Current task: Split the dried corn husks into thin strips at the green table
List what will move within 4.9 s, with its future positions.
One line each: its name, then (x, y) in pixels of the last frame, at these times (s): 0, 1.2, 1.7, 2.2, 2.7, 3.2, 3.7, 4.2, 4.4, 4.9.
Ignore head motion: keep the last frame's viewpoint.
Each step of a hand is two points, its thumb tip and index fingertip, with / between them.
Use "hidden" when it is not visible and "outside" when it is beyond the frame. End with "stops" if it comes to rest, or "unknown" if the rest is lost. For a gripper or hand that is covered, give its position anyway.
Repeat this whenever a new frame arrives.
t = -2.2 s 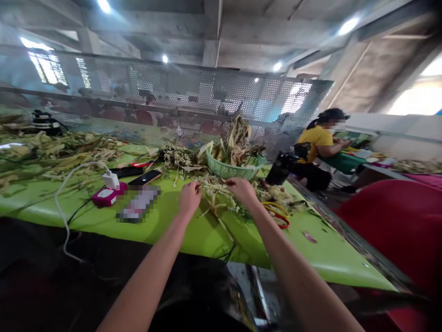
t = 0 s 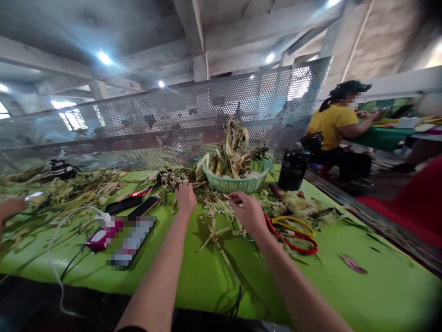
pale dried corn husk piece: (229, 196) (208, 200) (214, 206) (216, 207) (217, 206) (219, 206) (221, 205) (216, 204) (218, 206) (222, 204)
left hand: (191, 191)/(194, 187) (210, 206)/(212, 206) (214, 212)/(213, 220) (212, 212)/(212, 219) (212, 212)/(212, 218) (214, 213)/(215, 218) (214, 213)/(215, 220) (213, 210)/(213, 216) (214, 212)/(215, 216) (214, 213)/(215, 219)
right hand: (233, 202)/(229, 198) (216, 209)/(220, 214) (216, 213)/(218, 213) (217, 214)/(217, 214) (217, 214)/(219, 217) (219, 215)/(220, 218) (220, 214)/(221, 216) (218, 213)/(216, 213) (219, 214)/(219, 216) (221, 214)/(222, 219)

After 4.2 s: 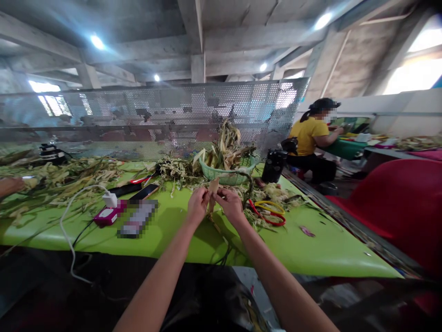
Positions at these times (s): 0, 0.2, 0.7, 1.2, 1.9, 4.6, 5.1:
pale dried corn husk piece: (213, 188) (215, 189) (218, 187) (225, 190) (235, 188) (192, 184) (192, 184)
scissors with red and yellow handles: (266, 211) (266, 211) (266, 211) (266, 211) (266, 211) (255, 199) (285, 201)
left hand: (211, 192)/(210, 198) (211, 194)/(212, 198) (212, 194)/(212, 199) (215, 193)/(216, 197) (178, 178)/(176, 180) (189, 185)/(190, 191) (188, 184)/(189, 190)
right hand: (215, 195)/(213, 195) (215, 196)/(215, 198) (217, 195)/(218, 199) (224, 191)/(223, 193) (233, 186)/(232, 188) (247, 201)/(250, 194) (274, 192)/(277, 192)

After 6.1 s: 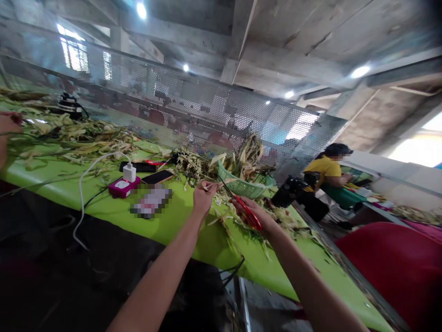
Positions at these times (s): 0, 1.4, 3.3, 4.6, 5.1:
pale dried corn husk piece: (211, 187) (227, 198) (217, 186) (217, 186) (215, 195)
scissors with red and yellow handles: (244, 210) (273, 227) (278, 219) (260, 222) (267, 225)
left hand: (215, 185)/(214, 188) (227, 203)/(228, 205) (222, 188)/(221, 188) (221, 189)/(222, 185) (217, 183)/(221, 183)
right hand: (233, 202)/(232, 203) (232, 196)/(232, 193) (274, 217)/(265, 209) (259, 217)/(258, 208) (218, 203)/(219, 212)

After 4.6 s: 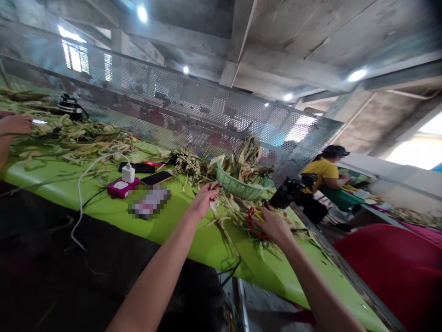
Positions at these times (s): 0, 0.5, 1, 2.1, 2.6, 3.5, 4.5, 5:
pale dried corn husk piece: (215, 186) (213, 195) (223, 191) (222, 193) (223, 194) stops
left hand: (219, 189)/(220, 185) (215, 184)/(218, 183) (228, 196)/(225, 199) (222, 199)/(218, 204) (223, 203)/(220, 205) (226, 203)/(223, 205) (221, 203)/(218, 204) (220, 205)/(219, 205)
right hand: (256, 218)/(255, 209) (216, 203)/(217, 212) (224, 201)/(221, 205) (225, 206)/(223, 204) (225, 205)/(225, 206) (228, 202)/(229, 204) (225, 205)/(223, 204) (224, 204)/(223, 206)

